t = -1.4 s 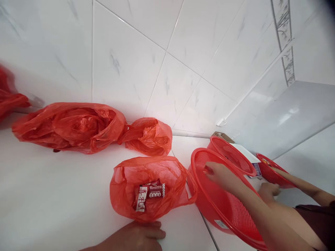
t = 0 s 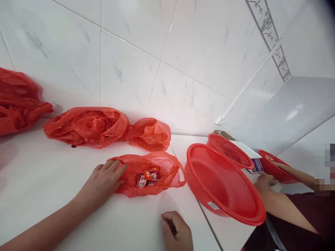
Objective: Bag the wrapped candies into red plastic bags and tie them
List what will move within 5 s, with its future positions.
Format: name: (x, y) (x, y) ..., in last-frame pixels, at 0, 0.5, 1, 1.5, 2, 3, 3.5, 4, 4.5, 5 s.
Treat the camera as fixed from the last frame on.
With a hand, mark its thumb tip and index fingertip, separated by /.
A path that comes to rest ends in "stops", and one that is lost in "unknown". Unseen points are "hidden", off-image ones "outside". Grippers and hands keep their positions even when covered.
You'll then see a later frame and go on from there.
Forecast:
red plastic bag: (147, 174) (146, 174) (149, 167) (140, 173) (137, 175) (152, 168) (147, 171) (148, 174) (142, 183) (144, 181)
left hand: (120, 176)/(127, 169) (118, 173)/(127, 167) (126, 124)/(126, 126) (101, 178)/(102, 136) (141, 163)/(137, 166) (145, 161)/(145, 168) (143, 158)/(142, 165) (138, 160)/(142, 159) (150, 168)/(148, 165) (143, 159)/(146, 165)
right hand: (163, 221)/(161, 221) (169, 189)/(178, 179) (204, 144)/(201, 147) (179, 187)/(197, 168) (144, 162)/(144, 160) (178, 154)/(169, 150) (157, 162)/(155, 159) (172, 155)/(170, 158) (145, 165)/(145, 169) (153, 162)/(146, 168)

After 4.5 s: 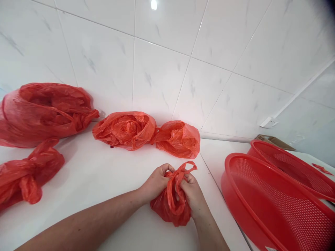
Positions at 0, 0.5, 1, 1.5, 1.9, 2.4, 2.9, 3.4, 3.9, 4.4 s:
red plastic bag: (173, 199) (174, 197) (172, 197) (176, 198) (180, 195) (189, 191) (188, 199) (189, 203) (194, 206) (193, 206)
left hand: (181, 179)/(177, 175) (173, 168)/(175, 175) (172, 166)/(167, 172) (178, 182)/(174, 184) (175, 179)/(173, 183) (188, 215)/(179, 220) outside outside (193, 236)/(208, 210) (195, 243)/(195, 218)
right hand: (175, 175)/(175, 180) (183, 172)/(175, 179) (182, 175)/(173, 170) (183, 180)/(180, 172) (197, 172)/(191, 166) (209, 175)/(205, 169) (208, 175)/(202, 170) (205, 176)/(201, 171) (203, 172)/(200, 173) (201, 173)/(199, 173)

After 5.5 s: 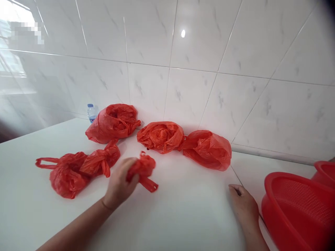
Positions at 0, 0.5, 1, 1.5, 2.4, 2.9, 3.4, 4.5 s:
red plastic bag: (142, 169) (113, 169) (113, 169) (113, 169) (113, 169) (113, 169) (113, 169) hidden
red plastic bag: (212, 150) (212, 150) (212, 150) (212, 150) (218, 159) (229, 165) (232, 183) (215, 241)
left hand: (134, 171)/(138, 159) (170, 212)/(176, 188) (203, 193)/(204, 177) (202, 157)/(205, 146) (207, 160)/(204, 146) (201, 149)/(199, 139) (199, 146)/(196, 134) (221, 224)/(229, 195)
right hand: (231, 188)/(229, 187) (219, 184)/(217, 184) (202, 176)/(199, 179) (206, 171)/(204, 175) (227, 169)/(226, 164) (240, 178)/(239, 172) (241, 203)/(251, 192) (247, 213)/(244, 205)

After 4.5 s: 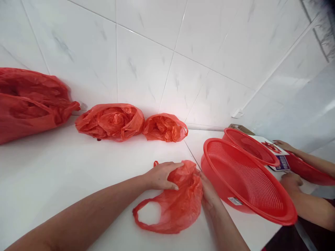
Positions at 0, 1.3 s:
red plastic bag: (175, 200) (190, 195)
left hand: (179, 186)/(184, 163) (175, 171)/(170, 175)
right hand: (194, 172)/(193, 167) (182, 207)/(174, 196)

